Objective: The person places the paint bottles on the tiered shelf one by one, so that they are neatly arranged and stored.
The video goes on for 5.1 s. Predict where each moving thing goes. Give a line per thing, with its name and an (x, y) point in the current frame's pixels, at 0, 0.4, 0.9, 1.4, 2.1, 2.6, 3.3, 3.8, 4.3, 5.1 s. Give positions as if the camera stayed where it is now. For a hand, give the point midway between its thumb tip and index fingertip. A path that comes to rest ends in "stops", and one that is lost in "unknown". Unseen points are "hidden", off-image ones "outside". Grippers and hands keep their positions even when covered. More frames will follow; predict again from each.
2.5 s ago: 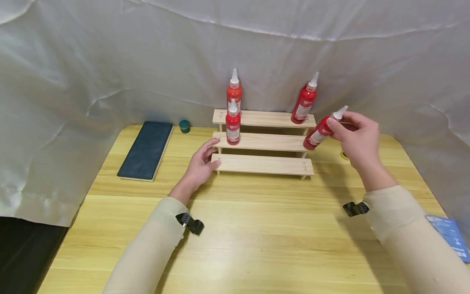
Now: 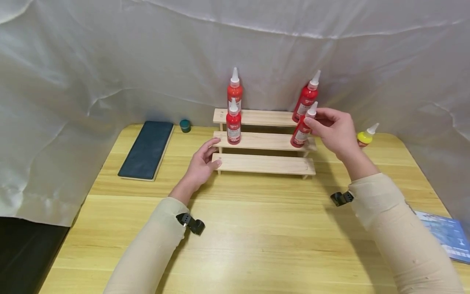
yellow paint bottle with white nozzle: (363, 140) (363, 140) (363, 140) (363, 140) (358, 144) (356, 144) (358, 148) (359, 149) (349, 150) (323, 154)
right hand: (309, 115) (318, 120) (345, 136) (378, 132) (369, 129) (363, 133) (368, 137) (371, 139) (361, 141) (334, 143)

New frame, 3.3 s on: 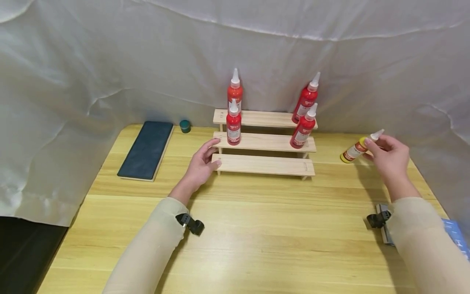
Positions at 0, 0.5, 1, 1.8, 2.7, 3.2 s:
yellow paint bottle with white nozzle: (357, 149) (358, 150) (348, 151) (323, 155) (284, 153) (271, 156)
right hand: (367, 139) (369, 140) (360, 142) (333, 144) (291, 141) (276, 146)

